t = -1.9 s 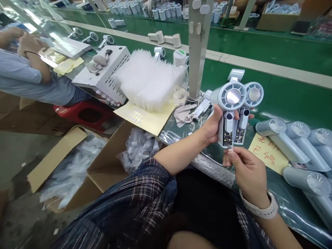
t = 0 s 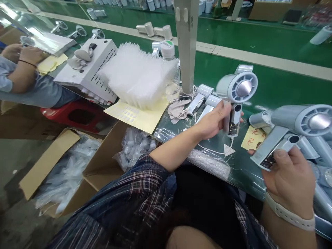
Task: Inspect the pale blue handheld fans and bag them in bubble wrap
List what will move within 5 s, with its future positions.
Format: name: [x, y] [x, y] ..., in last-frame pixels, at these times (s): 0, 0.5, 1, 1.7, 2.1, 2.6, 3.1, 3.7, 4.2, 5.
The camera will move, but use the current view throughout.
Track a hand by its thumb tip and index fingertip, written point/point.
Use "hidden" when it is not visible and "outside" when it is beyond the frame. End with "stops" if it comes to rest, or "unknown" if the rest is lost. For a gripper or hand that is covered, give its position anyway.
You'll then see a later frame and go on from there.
pale blue handheld fan: [236, 99] [235, 107] [245, 114] [245, 116] [242, 114] [248, 119] [227, 123] [135, 119] [157, 121] [202, 127]
pale blue handheld fan: [290, 131] [271, 135] [279, 142] [280, 145] [273, 144] [280, 144] [261, 136] [115, 117] [138, 123] [200, 108]
small pale wiping cloth: [178, 110] [178, 110] [178, 110] [178, 110] [178, 110] [178, 110] [178, 110] [170, 101] [178, 124] [177, 115]
left hand: [202, 111]/[202, 111] [206, 112]/[201, 118] [211, 143]/[209, 120] [214, 140]/[205, 120] [216, 129]/[205, 119] [216, 131]/[207, 122] [203, 160]/[205, 144] [95, 133]/[124, 137] [111, 136]/[141, 145] [162, 167]/[173, 142]
right hand: [235, 149]/[235, 140] [217, 148]/[219, 141] [218, 158]/[229, 145] [222, 158]/[228, 148] [224, 153]/[224, 147] [226, 153]/[228, 147] [217, 150]/[212, 144] [145, 115]/[145, 118] [134, 123]/[140, 113] [172, 149]/[178, 133]

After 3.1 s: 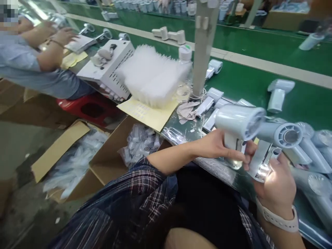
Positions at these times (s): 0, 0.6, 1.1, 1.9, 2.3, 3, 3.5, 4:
pale blue handheld fan: [238, 130] [145, 118] [166, 122] [212, 132] [274, 149] [289, 156] [280, 143] [272, 140]
pale blue handheld fan: [273, 145] [130, 114] [152, 121] [213, 112] [323, 177] outside [327, 168] [312, 161]
small pale wiping cloth: [187, 112] [180, 104] [181, 126] [191, 120] stops
left hand: [213, 163]/[213, 149] [107, 128]/[132, 134] [123, 132]/[149, 143] [171, 165]/[181, 144] [235, 141]/[239, 149] [271, 175]/[249, 143] [237, 145]/[225, 121] [229, 151]/[228, 127]
right hand: [225, 156]/[221, 149] [154, 115]/[153, 118] [146, 121]/[150, 112] [180, 150]/[187, 135] [264, 182]/[251, 165] [313, 176]/[266, 166] [273, 159]/[273, 150] [267, 162]/[264, 154]

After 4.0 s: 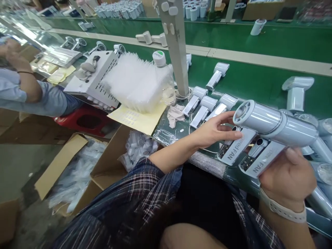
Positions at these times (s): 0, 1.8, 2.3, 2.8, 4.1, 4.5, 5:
pale blue handheld fan: [249, 127] outside hidden hidden hidden hidden hidden
pale blue handheld fan: [280, 142] outside hidden hidden hidden hidden hidden
pale blue handheld fan: [223, 105] [223, 105] [235, 103] [243, 80] [201, 97] [189, 96] [197, 108]
pale blue handheld fan: [297, 91] [297, 91] [297, 91] [322, 61] [184, 96] [173, 96] [193, 96]
white charging cable: [219, 155] [219, 155] [219, 155] [219, 155] [197, 147] [203, 150] [201, 148]
left hand: [207, 142]/[209, 119] [245, 144]/[241, 116] [186, 115]/[181, 101] [213, 91]/[202, 95] [157, 96]/[182, 113] [147, 91]/[172, 112] [139, 118]/[178, 126]
right hand: [244, 148]/[242, 141] [269, 157]/outside unknown

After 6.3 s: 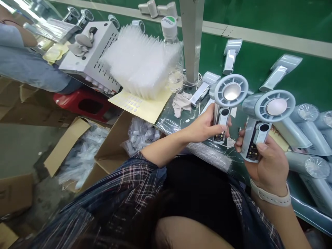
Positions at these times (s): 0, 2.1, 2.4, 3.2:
pale blue handheld fan: [226, 102] [233, 121] [240, 117] [248, 124]
pale blue handheld fan: [266, 118] hidden [290, 137] [291, 141]
left hand: [197, 134]/[186, 117] [201, 139]/[191, 127] [211, 138]/[196, 122] [205, 151]/[204, 129]

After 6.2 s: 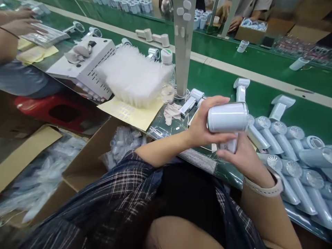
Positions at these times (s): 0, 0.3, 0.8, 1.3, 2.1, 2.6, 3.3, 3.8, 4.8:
pale blue handheld fan: [228, 123] [215, 118] [211, 110] [211, 110] [211, 110] [211, 110] [211, 110] [211, 110] hidden
pale blue handheld fan: [281, 107] [281, 107] [286, 96] [270, 100] [196, 120] [165, 108] [130, 105] [108, 106] [78, 125]
pale blue handheld fan: [241, 89] [241, 89] [241, 89] [228, 97] [195, 118] [175, 108] [159, 106] [159, 113] [96, 124]
small pale wiping cloth: [172, 113] [172, 113] [172, 113] [172, 113] [172, 113] [172, 113] [172, 113] [172, 113] [151, 108]
white charging cable: [205, 148] [205, 148] [205, 148] [205, 148] [193, 150] [185, 151] [180, 145] [180, 148] [178, 140]
left hand: [199, 139]/[192, 101] [170, 115]/[169, 104] [173, 130]/[176, 121] [173, 124]/[175, 119] [162, 115]/[174, 131] [132, 100]/[158, 118] [129, 100]/[153, 119] [123, 112]/[155, 131] [120, 120]/[137, 143]

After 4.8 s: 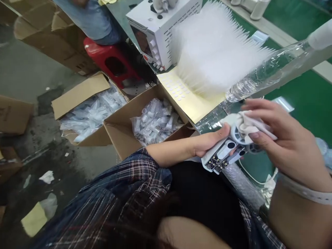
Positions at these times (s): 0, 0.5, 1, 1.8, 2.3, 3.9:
pale blue handheld fan: [241, 149] [245, 165] [288, 187] outside outside outside
pale blue handheld fan: [228, 142] [234, 151] outside outside outside hidden
small pale wiping cloth: [249, 126] [239, 122] [249, 136] stops
left hand: [191, 122]/[194, 155] [189, 124]/[188, 161] [245, 207]/[240, 176] [289, 220]/[272, 178] [284, 210]/[258, 174] unknown
right hand: [216, 130]/[210, 114] [206, 115]/[196, 129] unknown

